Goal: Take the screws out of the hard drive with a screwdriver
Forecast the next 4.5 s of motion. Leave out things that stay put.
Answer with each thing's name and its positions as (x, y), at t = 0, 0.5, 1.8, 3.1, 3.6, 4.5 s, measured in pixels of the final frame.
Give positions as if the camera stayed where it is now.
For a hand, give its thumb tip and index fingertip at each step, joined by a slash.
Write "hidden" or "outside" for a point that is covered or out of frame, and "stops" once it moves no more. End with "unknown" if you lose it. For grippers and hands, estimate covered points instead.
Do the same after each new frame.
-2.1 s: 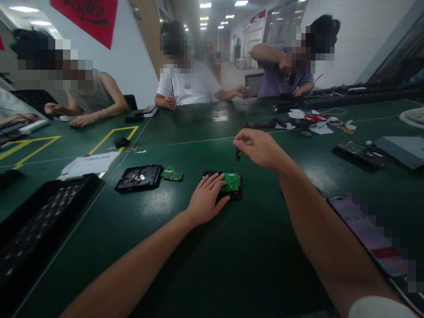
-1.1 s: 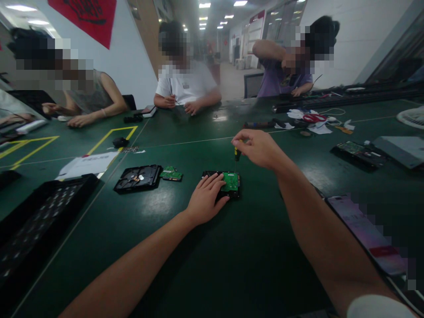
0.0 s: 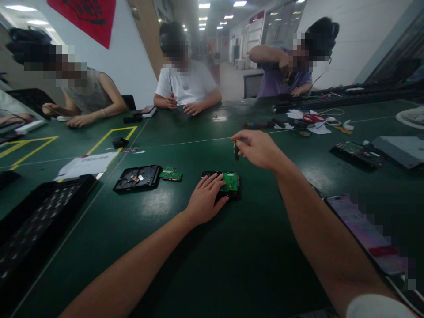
right hand: (236, 143)/(231, 142) (232, 146)/(234, 149) (231, 139)/(230, 149) (229, 143)/(229, 148) (231, 138)/(233, 146) (226, 147)/(226, 150)

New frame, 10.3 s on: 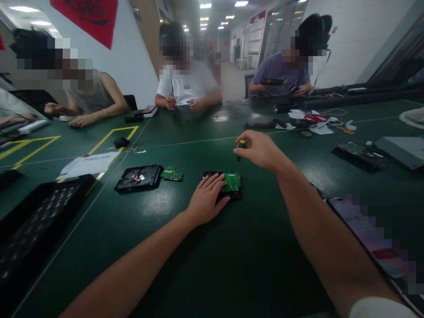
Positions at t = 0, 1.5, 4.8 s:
yellow and black screwdriver: (240, 154) (256, 99) hidden
black hard drive with green board: (223, 185) (222, 185) (211, 173)
right hand: (235, 150)/(236, 144) (265, 101)/(270, 88) (212, 201)/(216, 177)

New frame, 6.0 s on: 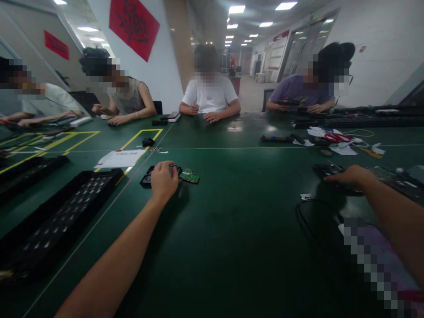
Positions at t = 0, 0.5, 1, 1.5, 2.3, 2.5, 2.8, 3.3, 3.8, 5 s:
yellow and black screwdriver: hidden hidden (286, 165) (233, 188) (228, 190) stops
black hard drive with green board: (336, 176) (341, 179) (281, 171) (221, 208) (142, 221) (138, 225) (133, 230) (123, 240) (128, 237) hidden
left hand: (175, 167)/(174, 164) (171, 171)/(160, 166) (183, 178)/(176, 168) (211, 206)/(202, 193) (150, 224)/(130, 205) unknown
right hand: (324, 177)/(344, 176) (330, 179)/(345, 179) (280, 178)/(289, 165) (227, 195)/(230, 193) (221, 190)/(219, 191) (219, 190)/(218, 190) (219, 190)/(218, 192) stops

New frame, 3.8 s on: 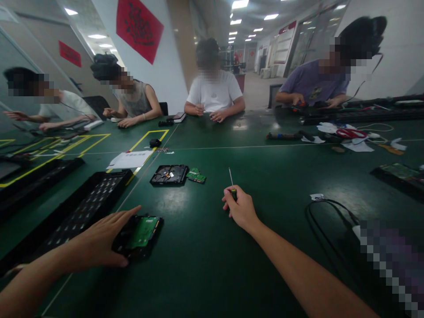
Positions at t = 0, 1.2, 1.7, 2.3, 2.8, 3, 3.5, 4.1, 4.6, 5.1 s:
yellow and black screwdriver: (234, 192) (232, 193) (233, 193) (232, 194) (201, 177) (200, 177) (199, 177) (217, 168) (245, 174) (259, 180)
black hard drive with green board: (138, 236) hidden hidden hidden (122, 225) stops
black hard drive without board: (170, 175) (170, 175) (170, 175) (170, 175) (168, 175) (168, 176) (167, 176) (173, 176) (200, 175) (223, 180)
small green circuit board: (196, 177) (196, 177) (196, 177) (196, 177) (194, 177) (194, 177) (191, 178) (216, 165) (243, 171) (255, 174)
right hand: (224, 191)/(223, 194) (223, 192)/(223, 195) (224, 192)/(223, 194) (224, 193)/(222, 196) (195, 183)/(203, 178) (196, 182)/(203, 178) (199, 181)/(200, 178) (213, 172)/(217, 172) (239, 178)/(241, 180) (253, 182)/(255, 182)

